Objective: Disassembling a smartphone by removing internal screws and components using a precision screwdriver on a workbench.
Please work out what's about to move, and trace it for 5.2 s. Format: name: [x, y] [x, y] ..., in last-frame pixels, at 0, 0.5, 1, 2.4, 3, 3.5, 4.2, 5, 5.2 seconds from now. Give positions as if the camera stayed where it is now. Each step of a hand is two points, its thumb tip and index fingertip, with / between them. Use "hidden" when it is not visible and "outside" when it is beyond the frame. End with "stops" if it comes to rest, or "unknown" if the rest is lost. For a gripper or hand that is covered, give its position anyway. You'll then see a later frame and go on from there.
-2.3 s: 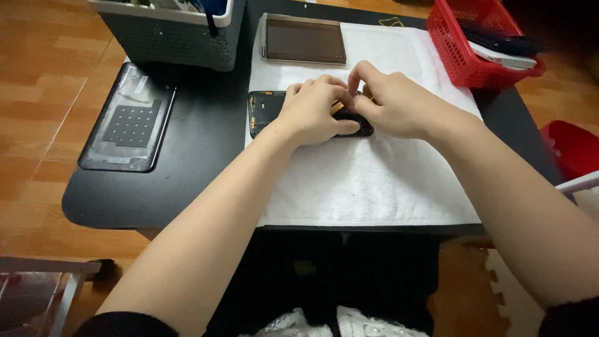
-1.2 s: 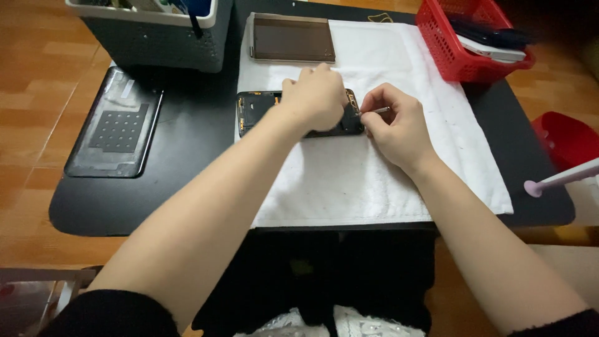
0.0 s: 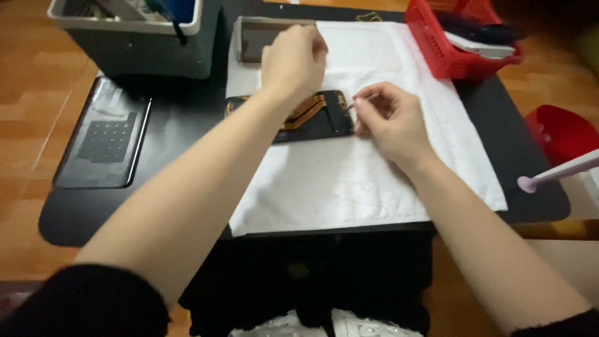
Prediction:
small silver precision screwdriver: [365, 99] [360, 99] [357, 97] [342, 101] [342, 100] [341, 100] hidden hidden hidden
left hand: [316, 47]/[325, 54] [302, 85]/[304, 94] stops
right hand: [356, 101]/[355, 101] [351, 90]/[355, 105] [347, 88]/[355, 106] [344, 90]/[349, 104] [340, 84]/[340, 92] [337, 88]/[339, 88] [348, 100]/[335, 90] [350, 105]/[333, 89] [335, 90]/[336, 90]

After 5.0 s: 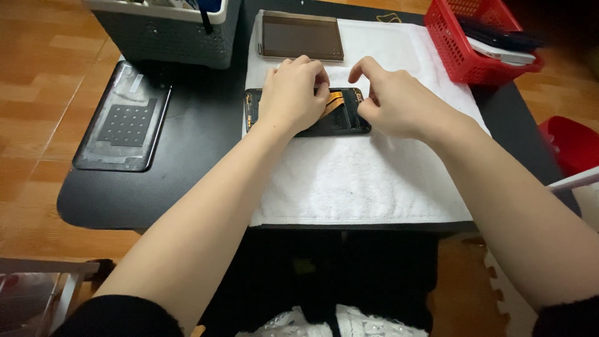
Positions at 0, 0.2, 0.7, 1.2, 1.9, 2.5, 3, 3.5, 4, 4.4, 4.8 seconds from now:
small silver precision screwdriver: hidden hidden hidden hidden [370, 99] [376, 105] [377, 101] [377, 100] [394, 100] [393, 104] [393, 106]
left hand: [321, 82]/[323, 89] [322, 81]/[323, 89] [335, 92]/[328, 93] [331, 91]/[328, 95] [329, 90]/[327, 93] [329, 95]/[331, 93] [364, 125]/[365, 118] [364, 122]/[366, 119] [365, 113]/[364, 113] [363, 89]/[361, 100] [322, 31]/[329, 31]
right hand: [371, 103]/[354, 87] [357, 88]/[357, 87] [368, 100]/[358, 85] [367, 95]/[362, 87] [371, 95]/[362, 84] [371, 99]/[365, 87] [381, 101]/[365, 86] [377, 96]/[361, 83] [396, 94]/[388, 87] [394, 97]/[386, 98] [392, 99]/[384, 100]

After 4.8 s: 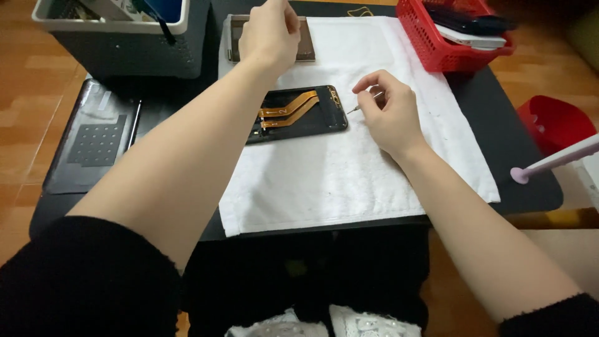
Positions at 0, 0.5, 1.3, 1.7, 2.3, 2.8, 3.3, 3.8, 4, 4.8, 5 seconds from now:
left hand: [291, 31]/[297, 31] [293, 40]/[300, 41] [292, 87]/[294, 91] stops
right hand: [363, 94]/[356, 96] [361, 92]/[361, 82] [361, 77]/[358, 97] [358, 81]/[355, 105] [349, 90]/[351, 113] [349, 94]/[364, 118] [344, 95]/[364, 122] [344, 92]/[369, 130] [344, 91]/[363, 129] [335, 92]/[370, 127] [344, 97]/[364, 128]

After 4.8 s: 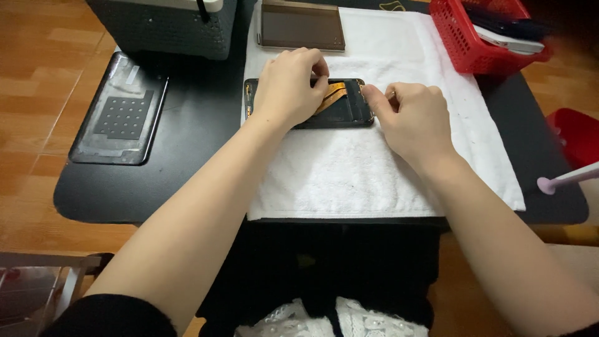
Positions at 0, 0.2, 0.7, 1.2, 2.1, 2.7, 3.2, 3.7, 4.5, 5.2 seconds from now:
small silver precision screwdriver: [388, 99] [388, 99] [386, 99] [387, 99] [385, 99] [385, 100] [386, 104] [382, 108] [373, 107] [375, 106]
right hand: [366, 85]/[400, 123] [374, 91]/[392, 124] [376, 92]/[392, 124] [375, 91]/[394, 124] [369, 96]/[385, 121] [369, 103]/[381, 119] [378, 113]/[382, 113] [374, 113]/[374, 119] [379, 112]/[373, 111] [383, 116]/[374, 109]

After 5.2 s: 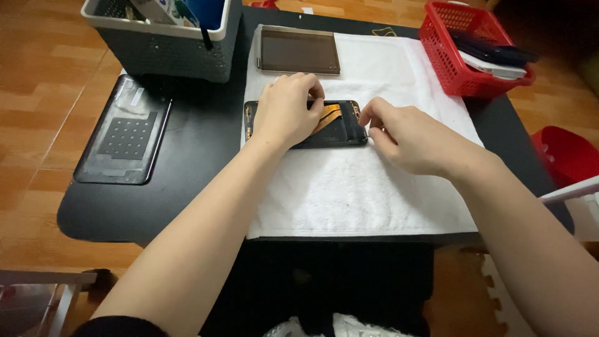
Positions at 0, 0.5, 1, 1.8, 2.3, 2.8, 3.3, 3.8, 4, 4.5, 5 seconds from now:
small silver precision screwdriver: [369, 128] [367, 130] [381, 130] [369, 129] [366, 126] [374, 122] [375, 124] [366, 133] [366, 131] [365, 130] [374, 131]
left hand: [317, 101]/[319, 102] [317, 101]/[320, 102] [319, 97]/[324, 97] [353, 135]/[355, 121] [347, 130]/[352, 120] [348, 130]/[354, 125] [347, 130]/[352, 126] [343, 125]/[352, 127] stops
right hand: [377, 138]/[368, 131] [375, 134]/[364, 123] [378, 133]/[369, 127] [374, 133]/[366, 129] [369, 131]/[363, 127] [367, 134]/[371, 130] [362, 133]/[377, 130] [364, 125]/[377, 131] [359, 116]/[369, 124] [367, 119]/[361, 110] [372, 126]/[370, 120]

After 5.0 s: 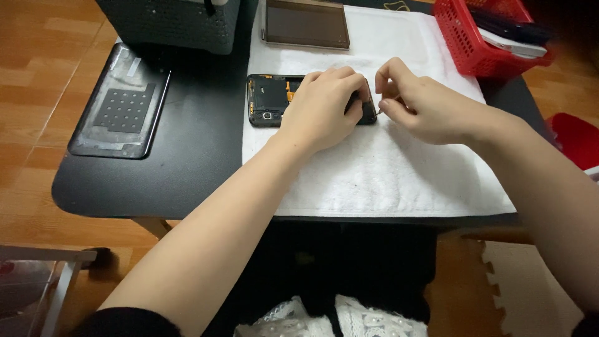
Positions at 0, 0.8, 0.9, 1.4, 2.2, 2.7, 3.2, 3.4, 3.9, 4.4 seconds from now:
left hand: [352, 99]/[361, 104] [352, 101]/[360, 103] [351, 103]/[360, 103] [352, 102]/[359, 102] [352, 102]/[359, 104] [354, 101]/[373, 119] stops
right hand: [384, 103]/[382, 96] [375, 98]/[372, 89] [380, 100]/[372, 87] [380, 107]/[373, 96] [389, 100]/[372, 89] [384, 102]/[378, 89] [376, 111]/[372, 101] [381, 105]/[381, 105] [377, 107]/[383, 121] [379, 109]/[379, 102]

